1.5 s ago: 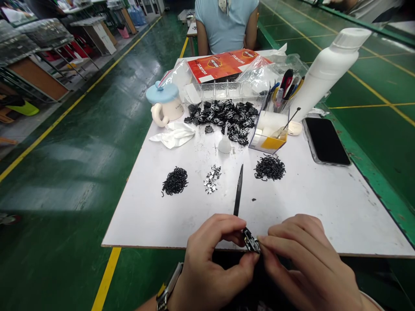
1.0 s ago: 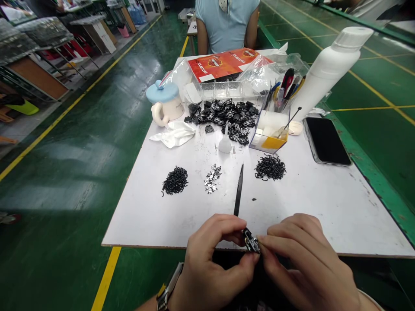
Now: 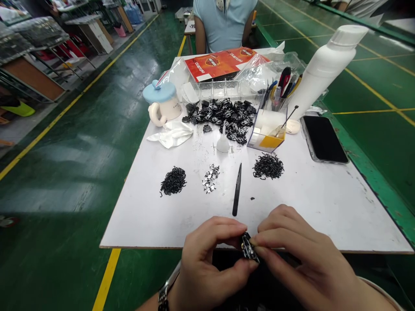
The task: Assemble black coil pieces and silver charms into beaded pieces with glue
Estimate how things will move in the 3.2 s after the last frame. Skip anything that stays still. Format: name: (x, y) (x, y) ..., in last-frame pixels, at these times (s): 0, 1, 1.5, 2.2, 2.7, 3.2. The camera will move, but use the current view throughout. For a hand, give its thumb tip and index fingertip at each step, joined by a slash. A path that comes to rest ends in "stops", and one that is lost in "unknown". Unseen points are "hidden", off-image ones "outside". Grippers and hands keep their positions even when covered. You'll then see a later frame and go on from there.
black and silver ornament: (249, 247) (250, 251) (250, 257) (247, 241) (251, 230) (248, 228)
left hand: (252, 261)/(249, 232) (260, 270)/(248, 235) (259, 276)/(247, 243) (256, 261)/(247, 228) (251, 241)/(245, 226) (248, 236)/(242, 221)
right hand: (265, 244)/(257, 254) (256, 250)/(256, 251) (260, 254)/(258, 261) (260, 266)/(252, 252) (254, 258)/(253, 240) (255, 259)/(248, 238)

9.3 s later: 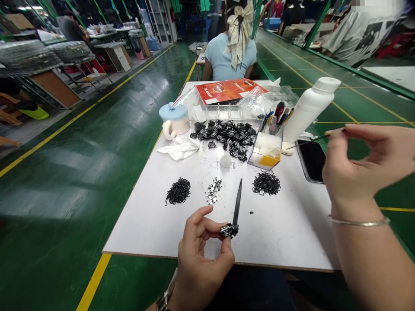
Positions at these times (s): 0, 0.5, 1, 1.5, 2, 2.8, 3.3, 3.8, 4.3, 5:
black and silver ornament: (229, 231) (237, 230) (230, 241) (181, 256) (173, 259) (202, 272) (238, 307) outside outside outside
thin black applicator stick: (311, 141) (279, 147) stops
small silver charm: hidden hidden hidden hidden (188, 199) (237, 261) (251, 294) (251, 299) hidden hidden
left hand: (221, 239)/(211, 210) (235, 226)/(224, 204) (223, 239)/(225, 229) (174, 259)/(178, 246) (168, 262)/(170, 249) (199, 275)/(196, 260) outside/(235, 284) outside/(248, 289) outside/(254, 305) outside
right hand: (332, 136)/(340, 132) (243, 239)/(239, 202) (238, 250)/(237, 211) (191, 199)/(190, 198) (192, 198)/(193, 203) (245, 264)/(242, 260) (262, 296)/(269, 299) (254, 305)/(258, 305) outside outside

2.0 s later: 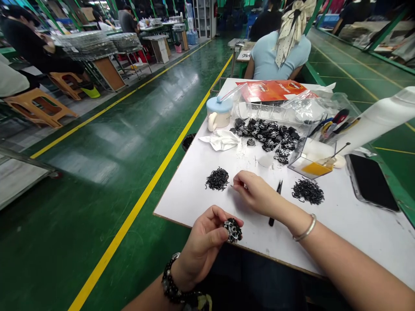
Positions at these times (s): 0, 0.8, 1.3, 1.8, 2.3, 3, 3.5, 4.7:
black and silver ornament: (233, 230) (262, 246) (300, 284) (309, 295) outside outside outside (288, 273)
small silver charm: (231, 186) (290, 249) (315, 277) (314, 282) hidden hidden hidden hidden
left hand: (232, 230)/(225, 221) (263, 247)/(252, 236) (305, 294)/(292, 266) (313, 299)/(304, 274) outside/(312, 289) outside/(318, 301) outside/(326, 309) (283, 265)/(286, 261)
right hand: (236, 185)/(237, 190) (298, 253)/(296, 250) (325, 283)/(339, 285) (315, 288)/(323, 288) (324, 306)/(337, 308) outside outside (313, 200)/(311, 205)

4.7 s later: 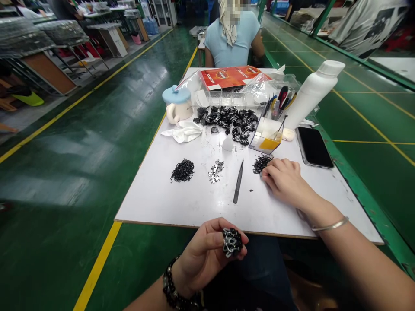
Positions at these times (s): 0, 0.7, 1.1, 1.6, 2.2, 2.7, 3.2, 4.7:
black and silver ornament: (232, 242) (236, 229) (240, 232) (243, 228) (247, 227) (252, 230) (252, 229) (265, 246)
left hand: (226, 236)/(233, 231) (233, 227)/(234, 220) (239, 228)/(238, 221) (241, 225)/(241, 220) (244, 225)/(246, 221) (249, 228)/(250, 224) (246, 224)/(253, 225) (252, 249)/(278, 244)
right hand: (267, 173)/(266, 178) (263, 245)/(261, 244) (260, 242)/(253, 240) (248, 238)/(253, 242) (255, 238)/(253, 235) (264, 240)/(260, 236) (263, 243)/(265, 217) (268, 248)/(257, 241)

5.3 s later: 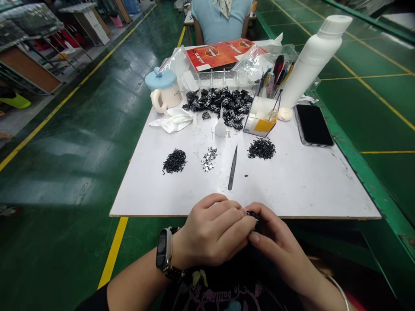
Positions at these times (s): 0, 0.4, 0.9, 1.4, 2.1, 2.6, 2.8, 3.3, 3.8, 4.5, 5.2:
black and silver ornament: (253, 219) (252, 225) (252, 229) (235, 212) (221, 190) stops
small white glue bottle: (220, 127) (220, 127) (220, 127) (220, 127) (218, 127) (269, 143) (262, 165) (252, 172) (249, 173) (268, 175) (254, 181)
left hand: (244, 235)/(263, 225) (243, 228)/(256, 225) (255, 243)/(253, 227) (237, 215)/(232, 207) (220, 190)/(217, 186) stops
right hand: (248, 232)/(243, 220) (252, 233)/(246, 212) (257, 232)/(260, 235) (236, 205)/(241, 210) (214, 130)/(220, 127) (271, 138)/(271, 143) (258, 167)/(266, 168) (245, 175)/(254, 177) (245, 176)/(249, 174) (271, 180)/(278, 181) (253, 191)/(259, 186)

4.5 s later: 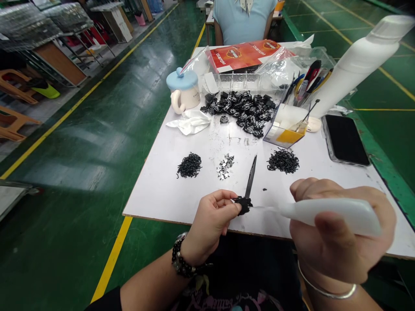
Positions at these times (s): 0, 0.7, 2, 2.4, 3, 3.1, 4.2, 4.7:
small white glue bottle: (326, 214) (303, 217) (240, 139) stops
thin black applicator stick: (307, 115) (307, 115) (308, 117) (311, 175) (290, 195) (289, 201) (385, 98) (306, 122)
right hand: (318, 213)/(325, 214) (289, 219)/(297, 214) (310, 111)/(318, 99) (332, 162)/(392, 154) (304, 189)/(347, 188) (302, 195)/(342, 191) (410, 90)/outside (308, 113)/(327, 98)

